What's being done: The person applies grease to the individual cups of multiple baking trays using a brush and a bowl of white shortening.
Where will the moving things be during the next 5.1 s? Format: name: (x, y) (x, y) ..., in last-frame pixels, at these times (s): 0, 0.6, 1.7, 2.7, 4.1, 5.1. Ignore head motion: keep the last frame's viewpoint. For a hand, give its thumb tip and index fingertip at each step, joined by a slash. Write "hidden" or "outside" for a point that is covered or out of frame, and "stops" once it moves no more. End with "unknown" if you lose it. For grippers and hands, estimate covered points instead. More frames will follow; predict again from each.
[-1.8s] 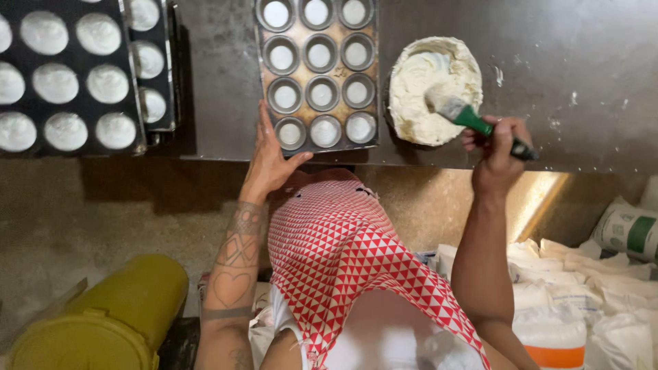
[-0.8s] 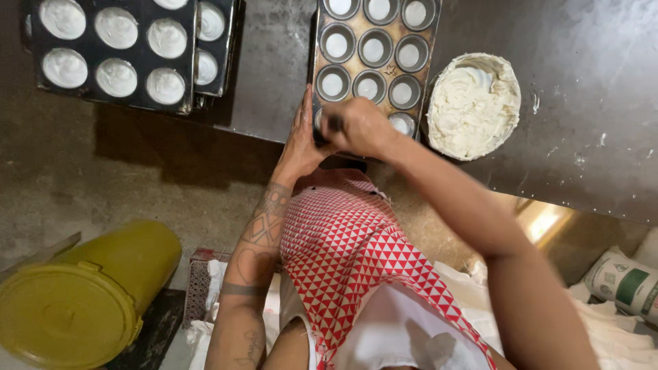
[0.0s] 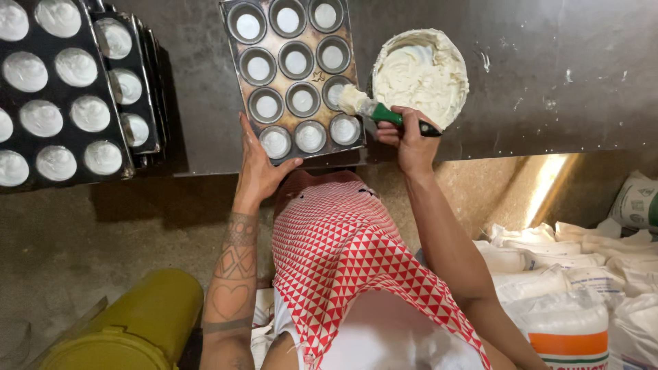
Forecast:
green-handled pastry brush: (386, 113) (373, 127) (468, 100) (301, 104) (295, 121) (457, 79)
right hand: (408, 109)/(393, 109) (398, 151)/(370, 137) (487, 102)/(479, 95) (307, 120)/(303, 114) (338, 128)/(303, 130) (468, 68)/(459, 76)

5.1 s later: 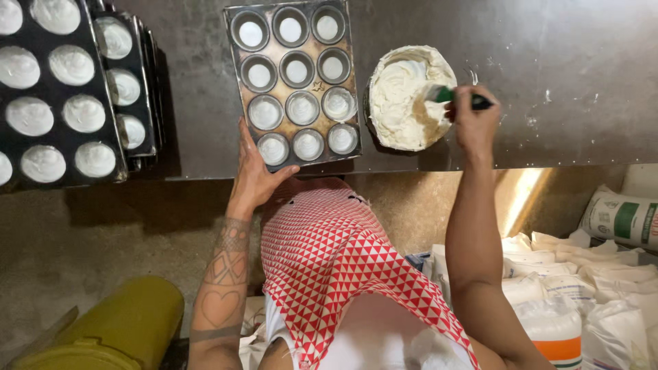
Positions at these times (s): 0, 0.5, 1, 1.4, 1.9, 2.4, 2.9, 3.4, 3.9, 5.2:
green-handled pastry brush: (449, 96) (379, 86) (360, 57) (457, 98) (362, 91) (311, 44) (460, 91) (344, 92) (268, 42) (342, 35)
right hand: (460, 85)/(452, 92) (392, 109)/(385, 92) (387, 36)/(365, 46) (474, 88)/(461, 95) (379, 106)/(375, 91) (303, 26)/(309, 46) (479, 79)/(464, 85) (367, 108)/(362, 90) (254, 43)/(258, 56) (356, 53)/(344, 42)

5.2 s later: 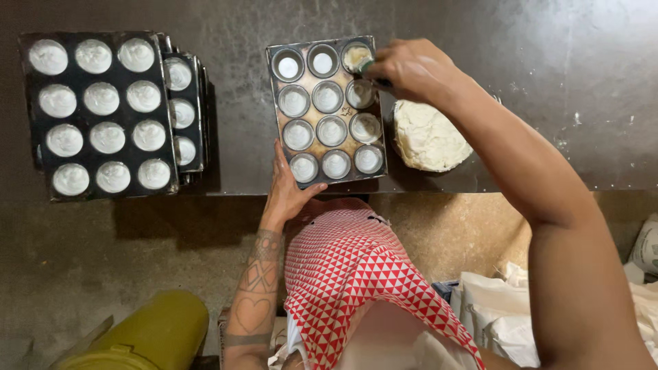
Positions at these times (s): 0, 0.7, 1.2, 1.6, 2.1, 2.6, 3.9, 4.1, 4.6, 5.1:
green-handled pastry brush: (368, 68) (493, 108) (417, 88) (327, 59) (460, 88) (464, 122) (343, 67) (326, 55) (392, 132) (404, 139)
left hand: (327, 187)/(273, 139) (326, 186)/(275, 138) (325, 187)/(273, 139) (325, 185)/(273, 138) (326, 186)/(273, 138) (326, 185)/(274, 137) (324, 186)/(274, 138) (322, 185)/(273, 137) (315, 186)/(275, 141) (290, 168)/(290, 153)
right hand: (381, 83)/(369, 74) (506, 102)/(501, 103) (438, 92)/(440, 86) (327, 77)/(327, 71) (511, 85)/(464, 81) (466, 110)/(458, 118) (349, 73)/(352, 58) (322, 55)/(328, 50) (418, 136)/(401, 127) (431, 147)/(412, 136)

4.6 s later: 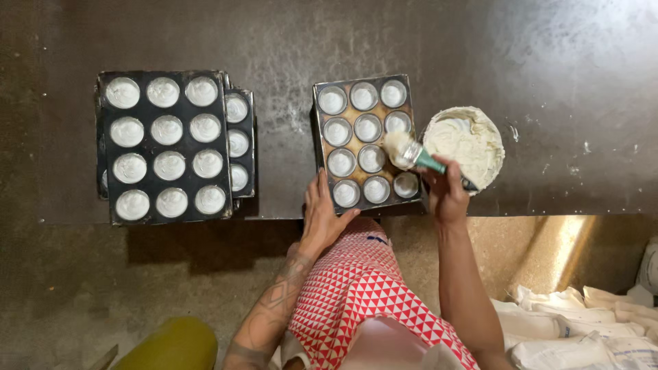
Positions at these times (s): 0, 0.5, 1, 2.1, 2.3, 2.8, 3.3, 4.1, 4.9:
green-handled pastry brush: (430, 161) (444, 168) (489, 163) (448, 174) (444, 183) (496, 188) (516, 196) (515, 192) (522, 210)
browned metal twelve-cup muffin tray: (369, 143) (369, 139) (227, 121) (161, 142) (162, 143) (165, 146) (160, 145) (179, 133) (179, 133)
left hand: (356, 212)/(319, 170) (333, 195)/(331, 181) (266, 214)/(249, 198) (196, 212)/(151, 214) (193, 214)/(147, 215) (222, 111)/(173, 81) (225, 120)/(193, 98) (366, 228)/(344, 199) (379, 206)/(341, 179)
right hand: (456, 165)/(438, 157) (472, 176)/(452, 166) (515, 179)/(496, 169) (479, 183)/(456, 171) (475, 189)/(454, 179) (532, 196)/(511, 184) (549, 204)/(525, 192) (547, 196)/(525, 187) (535, 209)/(525, 206)

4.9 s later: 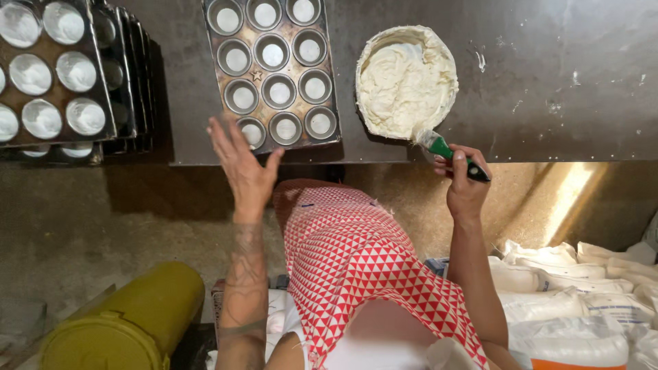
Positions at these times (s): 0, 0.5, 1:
left hand: (284, 148)/(225, 114) (331, 160)/(314, 137) (204, 155)/(175, 145)
right hand: (460, 151)/(453, 147) (449, 150)/(440, 146) (448, 145)/(440, 140)

